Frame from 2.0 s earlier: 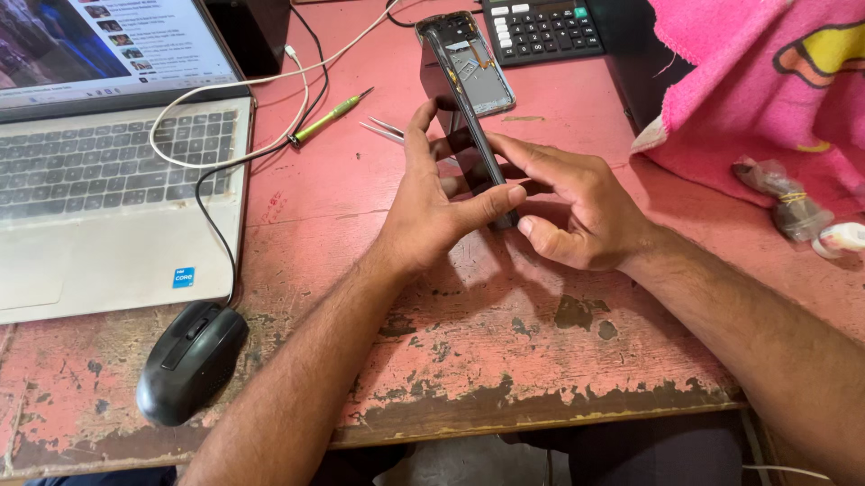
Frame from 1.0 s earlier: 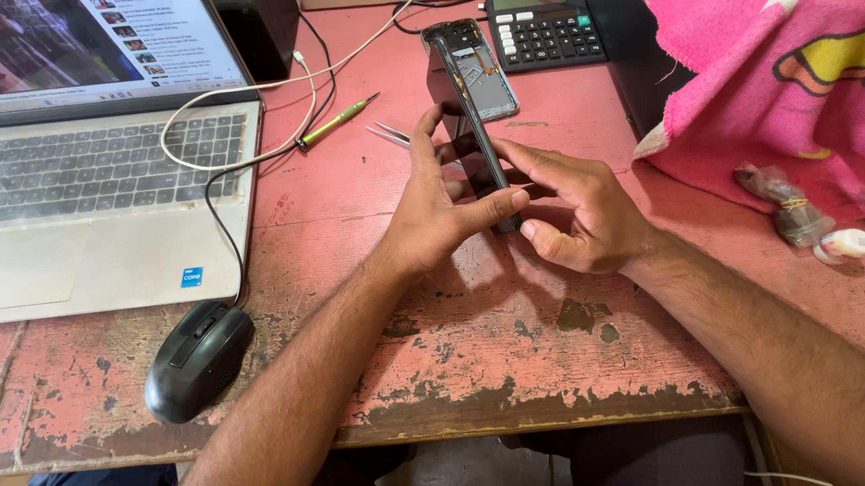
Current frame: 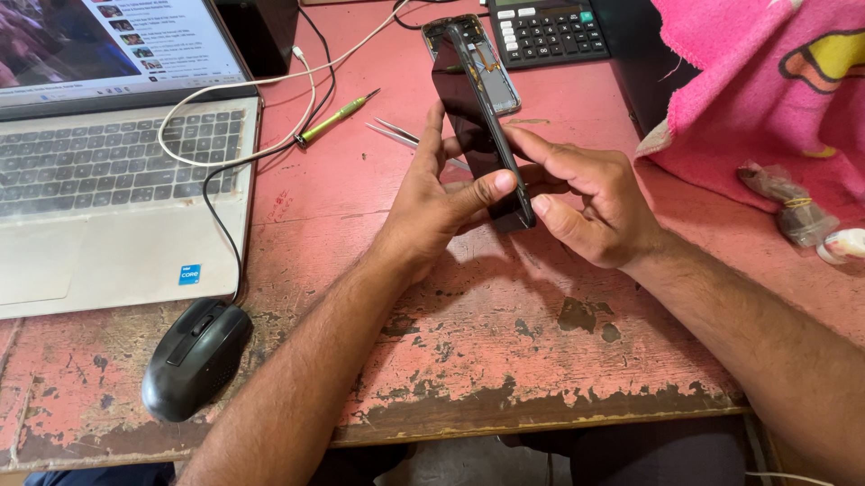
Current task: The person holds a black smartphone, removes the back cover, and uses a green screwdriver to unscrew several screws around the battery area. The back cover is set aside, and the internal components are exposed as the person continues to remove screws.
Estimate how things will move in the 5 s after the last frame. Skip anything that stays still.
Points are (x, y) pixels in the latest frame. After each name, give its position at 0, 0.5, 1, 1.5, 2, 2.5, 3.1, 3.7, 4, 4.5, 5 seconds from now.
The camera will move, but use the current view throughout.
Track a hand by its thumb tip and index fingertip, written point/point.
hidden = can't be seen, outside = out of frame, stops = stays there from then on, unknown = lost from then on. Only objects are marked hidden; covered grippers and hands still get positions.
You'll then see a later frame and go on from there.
black smartphone: (481, 132) (484, 120) (482, 120) (482, 119) (493, 124) (512, 138) (541, 148) (531, 156) (531, 160) (519, 152) (506, 148)
left hand: (503, 179)/(429, 106) (528, 214)/(427, 75) (537, 223)/(428, 82) (537, 220)/(424, 83) (538, 234)/(440, 96) (554, 249)/(456, 100) (513, 261)/(489, 89) (532, 234)/(471, 94) (537, 235)/(471, 96) (510, 238)/(461, 95) (478, 231)/(472, 80)
right hand: (537, 201)/(513, 123) (539, 201)/(539, 95) (524, 201)/(519, 97) (531, 197)/(531, 98) (542, 177)/(554, 80) (558, 146)/(541, 88) (601, 107)/(600, 61) (589, 127)/(586, 64) (596, 124)/(585, 80) (592, 115)/(576, 91) (595, 123)/(584, 113)

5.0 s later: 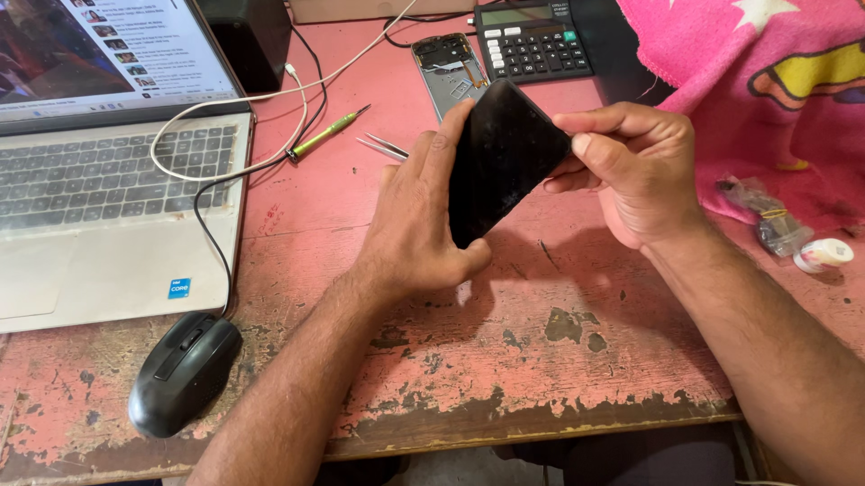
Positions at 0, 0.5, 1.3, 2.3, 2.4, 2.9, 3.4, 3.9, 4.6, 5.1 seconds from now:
black smartphone: (495, 162) (501, 172) (492, 179) (449, 159) (446, 159) (441, 160) (441, 159) (440, 156) (461, 157) (461, 150)
left hand: (468, 243)/(460, 97) (473, 252)/(456, 117) (520, 234)/(474, 116) (487, 185)/(435, 141) (482, 180)/(433, 144) (481, 185)/(436, 143) (502, 208)/(434, 136) (499, 203)/(433, 145) (502, 206)/(444, 140) (481, 179)/(433, 132)
right hand: (580, 137)/(569, 128) (573, 136)/(546, 113) (586, 171)/(528, 126) (527, 238)/(493, 162) (530, 235)/(496, 163) (523, 238)/(485, 172) (527, 233)/(487, 159) (524, 232)/(489, 151) (525, 226)/(480, 152) (514, 231)/(488, 149)

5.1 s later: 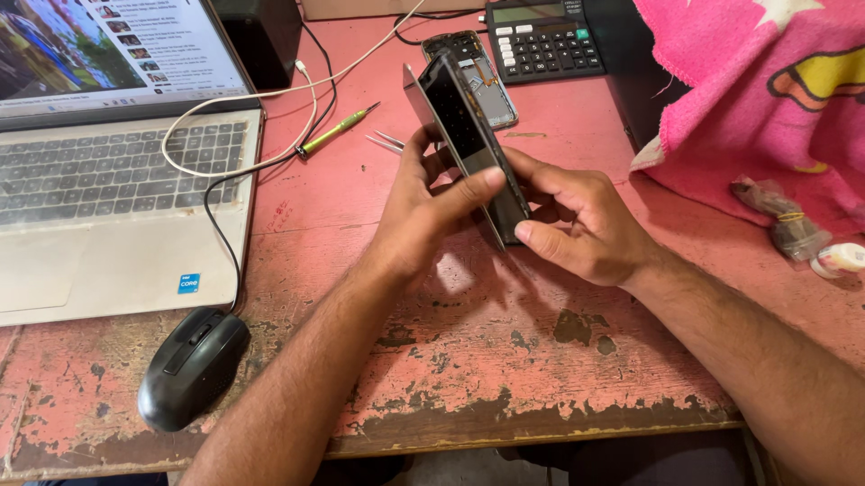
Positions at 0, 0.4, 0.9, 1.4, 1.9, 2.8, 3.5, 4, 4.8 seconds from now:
black smartphone: (470, 149) (469, 160) (467, 174) (461, 180) (455, 177) (477, 156) (485, 152) (496, 149) (514, 162)
left hand: (490, 178)/(442, 130) (485, 179)/(461, 132) (457, 141)/(405, 136) (461, 149)/(397, 135) (463, 149)/(383, 135) (521, 234)/(418, 89) (526, 252)/(441, 86) (525, 240)/(456, 90) (544, 257)/(485, 101)
right hand: (523, 230)/(497, 148) (529, 235)/(496, 160) (529, 244)/(502, 168) (536, 226)/(502, 169) (531, 216)/(499, 171) (539, 216)/(504, 161) (539, 219)/(500, 156) (538, 220)/(503, 129) (544, 186)/(521, 122)

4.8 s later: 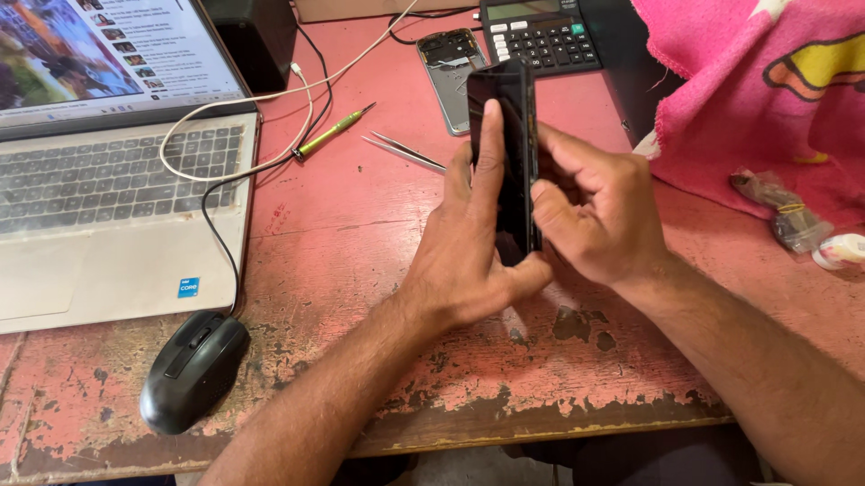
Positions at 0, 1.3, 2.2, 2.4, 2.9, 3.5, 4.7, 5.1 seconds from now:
black smartphone: (511, 159) (535, 189) (511, 158) (500, 147) (495, 155) (477, 156) (489, 180) (467, 177)
left hand: (543, 254)/(480, 99) (532, 289)/(527, 125) (470, 260)/(516, 123) (469, 245)/(523, 127) (462, 210)/(523, 143) (435, 160)/(409, 115) (509, 234)/(539, 129) (507, 218)/(537, 144)
right hand: (542, 182)/(517, 119) (580, 137)/(560, 96) (591, 127)/(576, 105) (583, 138)/(568, 121) (578, 147)/(575, 159) (527, 176)/(528, 156) (557, 190)/(538, 136) (546, 191)/(520, 182)

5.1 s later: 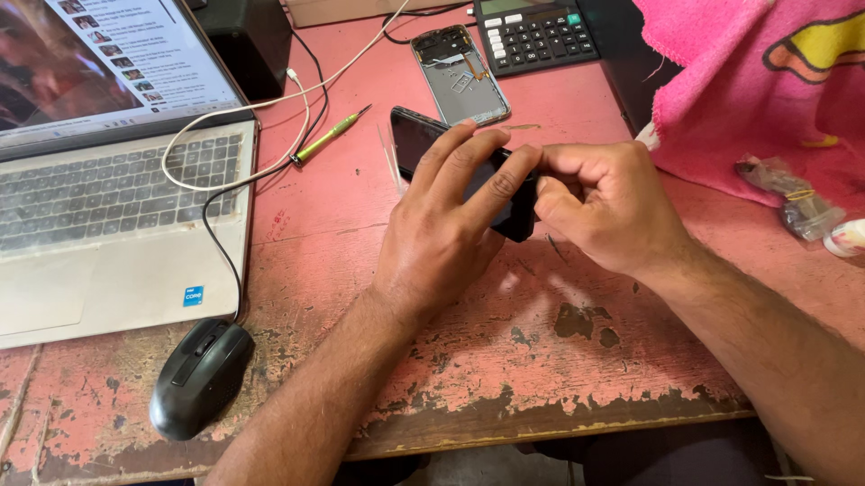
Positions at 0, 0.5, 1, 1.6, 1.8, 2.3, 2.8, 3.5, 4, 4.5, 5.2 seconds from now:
black smartphone: (466, 175) (466, 178) (470, 181) (473, 175) (473, 175) (474, 163) (470, 167) (496, 193) (523, 198) stops
metal tweezers: (391, 159) (376, 178) stops
left hand: (509, 214)/(534, 140) (500, 223)/(524, 146) (496, 216)/(492, 131) (520, 209)/(452, 112) (526, 216)/(448, 118) (518, 193)/(427, 88) (504, 176)/(443, 89) (459, 137)/(445, 100) (438, 123)/(460, 110) (432, 127)/(455, 102) (437, 135)/(454, 114)
right hand: (547, 186)/(521, 178) (545, 182)/(510, 169) (533, 209)/(497, 182) (548, 212)/(512, 164) (549, 207)/(514, 156) (544, 164)/(518, 138) (519, 150)/(504, 137) (513, 165)/(483, 138) (493, 154)/(474, 136) (457, 137)/(474, 152) (438, 127)/(469, 148)

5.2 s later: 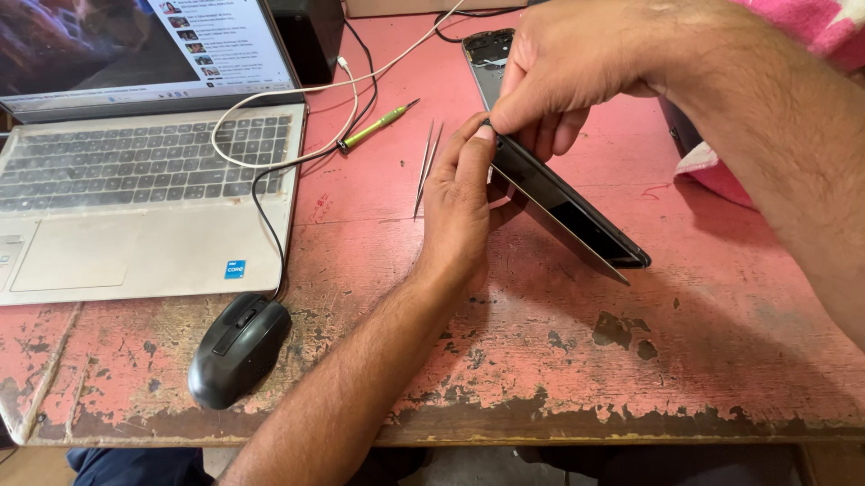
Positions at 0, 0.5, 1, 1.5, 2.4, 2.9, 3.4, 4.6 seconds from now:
black smartphone: (562, 200) (562, 212) (576, 225) (582, 229) (517, 183) (507, 191) (499, 182) (525, 194)
black phone back cover: hidden hidden (591, 208) (575, 193) (518, 157) (526, 153) (567, 116) (553, 110)
left hand: (481, 133)/(496, 115) (476, 140)/(503, 122) (505, 149)/(510, 151) (515, 152)/(515, 160) (474, 167)/(462, 104) (469, 187)/(447, 107) (445, 192)/(445, 109) (419, 111)/(489, 115)
right hand: (484, 126)/(511, 149) (477, 146)/(505, 152) (523, 176)/(531, 178) (593, 221)/(595, 219) (572, 197)/(545, 147) (570, 204)/(546, 121) (622, 120)/(605, 91) (584, 233)/(569, 134)

